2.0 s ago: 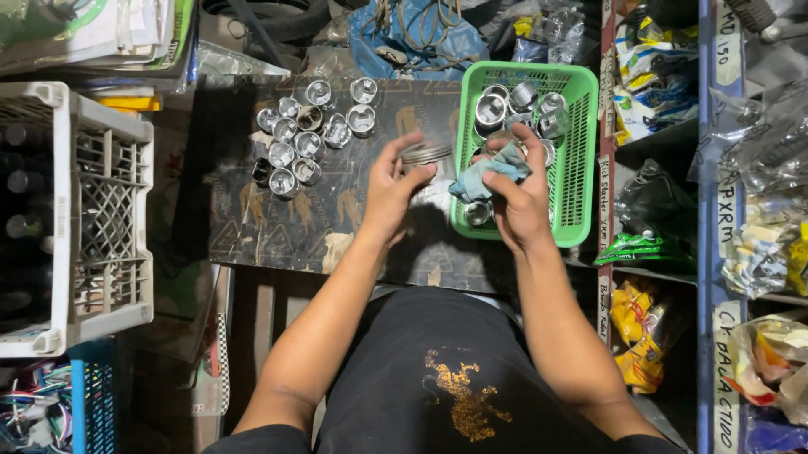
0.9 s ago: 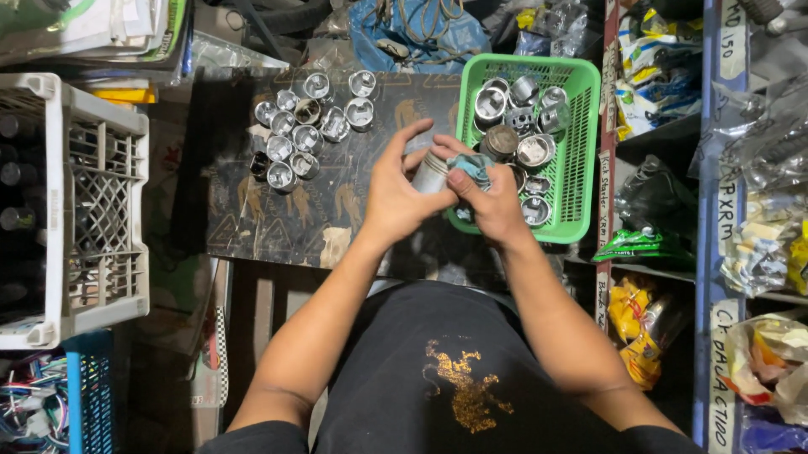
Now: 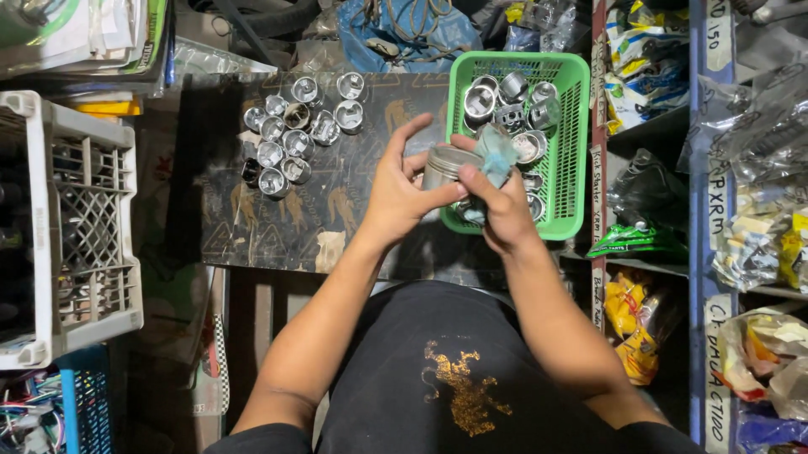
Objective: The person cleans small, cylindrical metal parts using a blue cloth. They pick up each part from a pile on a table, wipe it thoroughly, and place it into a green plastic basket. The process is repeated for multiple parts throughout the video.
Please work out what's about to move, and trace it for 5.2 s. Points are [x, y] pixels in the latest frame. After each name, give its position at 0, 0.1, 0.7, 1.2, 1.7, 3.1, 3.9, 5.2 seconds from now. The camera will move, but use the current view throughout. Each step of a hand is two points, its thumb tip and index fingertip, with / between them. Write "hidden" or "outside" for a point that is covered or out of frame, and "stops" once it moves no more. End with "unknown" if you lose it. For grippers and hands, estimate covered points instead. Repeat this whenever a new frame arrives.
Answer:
blue cloth: [496, 158] [496, 157] [505, 159] [496, 177] [505, 200] [447, 173] [533, 216] [489, 182]
large silver metal piston: [449, 170] [449, 172] [454, 181] [450, 159] [479, 190] hidden [474, 208] [474, 208]
left hand: [468, 192]/[427, 117] [470, 197]/[418, 114] [468, 205]/[385, 103] [439, 141]/[436, 132] [478, 162]/[472, 172] [351, 195]/[358, 195] [458, 215]/[460, 214] [455, 194]/[455, 196]
right hand: [464, 168]/[459, 137] [467, 168]/[463, 137] [472, 188]/[490, 152] [471, 173]/[474, 154] [483, 205]/[497, 171] [447, 184]/[450, 169] [523, 209]/[528, 206] [474, 186]/[476, 181]

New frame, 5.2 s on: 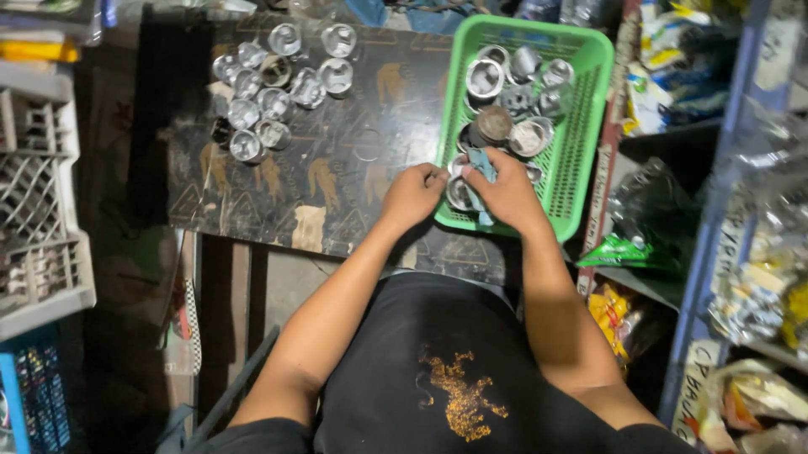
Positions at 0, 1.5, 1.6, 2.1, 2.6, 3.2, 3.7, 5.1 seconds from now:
blue cloth: [481, 170] [360, 111] [358, 97] [443, 157] [488, 176] [494, 188] [496, 178] [446, 194]
silver metal piston: [271, 132] [302, 145] [321, 145] [418, 170] [456, 169] [461, 178] [462, 177] [434, 146]
left hand: [442, 180]/[443, 180] [265, 135]/[289, 125] [276, 132]/[312, 119] [389, 150]/[422, 148] [430, 186]/[471, 147] [449, 193]/[476, 155] [455, 169]/[465, 149] [415, 131]/[440, 126]
right hand: [463, 174]/[466, 166] [374, 110]/[377, 73] [365, 115]/[381, 58] [437, 182]/[445, 165] [467, 195]/[471, 187] [460, 188]/[489, 186] [467, 182]/[499, 170] [436, 193]/[434, 215]

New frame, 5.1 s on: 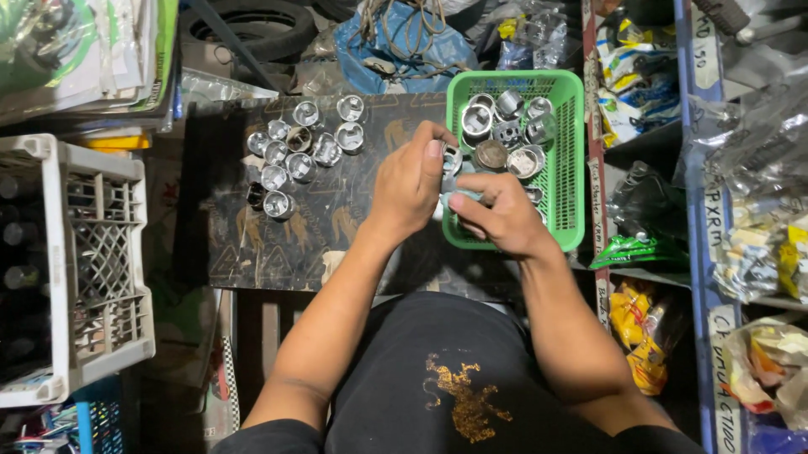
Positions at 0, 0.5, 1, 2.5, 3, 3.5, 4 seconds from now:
blue cloth: [462, 198] [494, 165] [454, 161] [523, 158] [545, 152] [484, 183] [461, 190]
silver metal piston: [447, 161] [439, 168] [439, 170] [464, 162] [448, 169] [435, 183] [423, 196]
left hand: [434, 145]/[451, 143] [424, 143]/[450, 148] [430, 149]/[435, 167] [463, 175]/[464, 131] [482, 191]/[436, 146] [485, 192]/[474, 195] [454, 218]/[432, 184]
right hand: [454, 198]/[454, 217] [516, 167]/[499, 166] [436, 183]/[450, 157] [504, 153]/[453, 163] [530, 142]/[529, 123] [462, 183]/[459, 141] [419, 197]/[414, 173]

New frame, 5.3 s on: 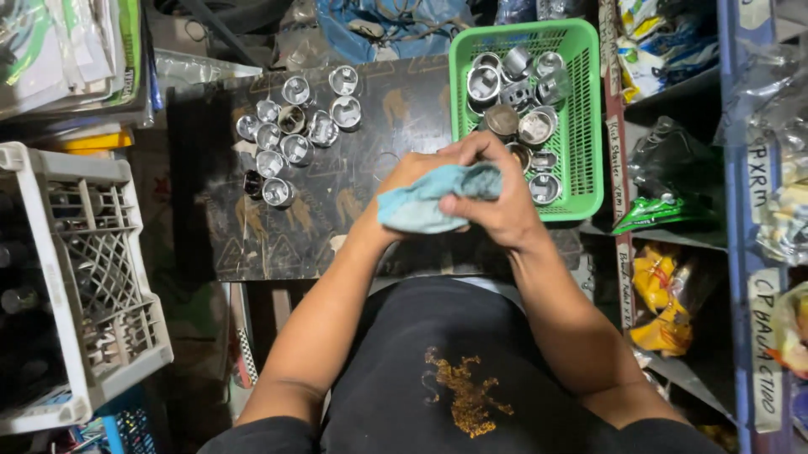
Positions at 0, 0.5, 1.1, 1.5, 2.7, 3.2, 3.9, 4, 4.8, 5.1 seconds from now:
blue cloth: [436, 199] [543, 180] [667, 110] [602, 164] [448, 163] [338, 211] [317, 211] [324, 211] [533, 156] [541, 143]
silver metal piston: hidden hidden [580, 130] [570, 144] [567, 162] stops
silver metal piston: [276, 192] [276, 192] [276, 192] [276, 192] [276, 192] [276, 192] [276, 192] [311, 208] [483, 136] [500, 152]
left hand: [471, 213]/[463, 190] [567, 217]/[553, 186] [640, 151]/[621, 109] [619, 140]/[580, 145] [434, 175]/[438, 172] [312, 212]/[328, 211] [302, 223]/[308, 223] [308, 217]/[314, 218] [456, 116]/[472, 111] [490, 121]/[491, 116]
right hand: [435, 208]/[456, 168] [539, 197]/[535, 146] [643, 126]/[663, 93] [593, 169]/[599, 131] [448, 189]/[447, 146] [345, 220]/[327, 195] [327, 218]/[326, 211] [333, 216]/[334, 212] [541, 151]/[530, 132] [566, 168]/[539, 143]

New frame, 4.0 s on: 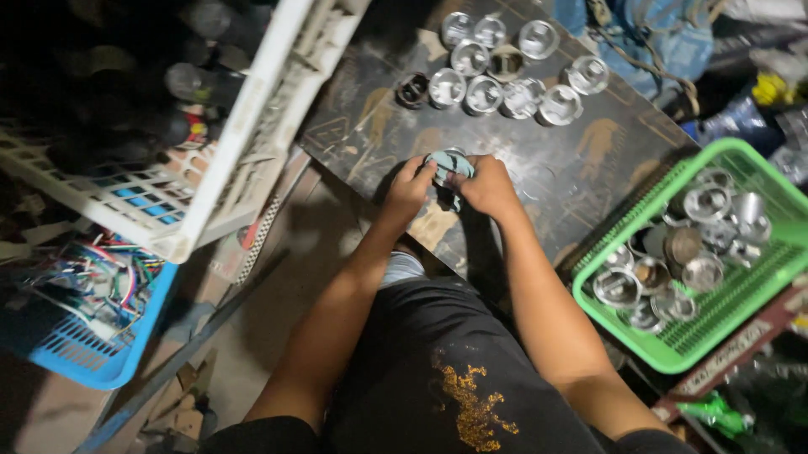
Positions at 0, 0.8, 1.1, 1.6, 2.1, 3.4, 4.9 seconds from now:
blue cloth: [451, 168] [734, 331] [756, 331] [755, 317] [720, 304] [714, 380] [590, 272]
silver metal piston: [448, 159] [696, 265] [674, 278] [658, 262] [677, 284] [715, 342] [584, 280]
left hand: [435, 163]/[430, 161] [704, 234]/[709, 235] [706, 253]/[698, 241] [686, 234]/[685, 237] [722, 260]/[708, 257] [744, 315]/[731, 318] [618, 251]/[598, 260]
right hand: [456, 180]/[457, 176] [747, 336]/[754, 311] [750, 367]/[754, 329] [741, 343]/[803, 304] [711, 319]/[732, 299] [677, 366]/[699, 378] [570, 258]/[598, 278]

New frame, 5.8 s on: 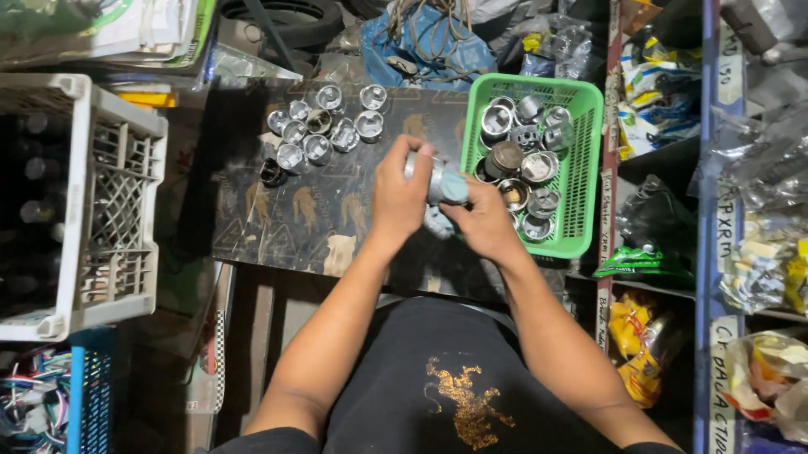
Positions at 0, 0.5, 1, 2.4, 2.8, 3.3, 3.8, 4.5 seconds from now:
blue cloth: [447, 198] [486, 187] [481, 180] [411, 202] [482, 195] [535, 178] [549, 191] [414, 163]
silver metal piston: [427, 174] [473, 165] [466, 171] [358, 176] [467, 173] [506, 177] [528, 188] [499, 171]
left hand: [428, 151]/[431, 154] [462, 139]/[469, 139] [459, 138]/[478, 150] [341, 147]/[389, 158] [468, 179]/[474, 159] [499, 159]/[499, 166] [515, 186]/[509, 175] [394, 174]/[399, 174]
right hand: [440, 205]/[432, 192] [468, 203]/[452, 188] [460, 204]/[465, 199] [401, 179]/[405, 208] [470, 180]/[460, 214] [498, 189]/[509, 202] [529, 190]/[540, 215] [404, 168]/[418, 183]

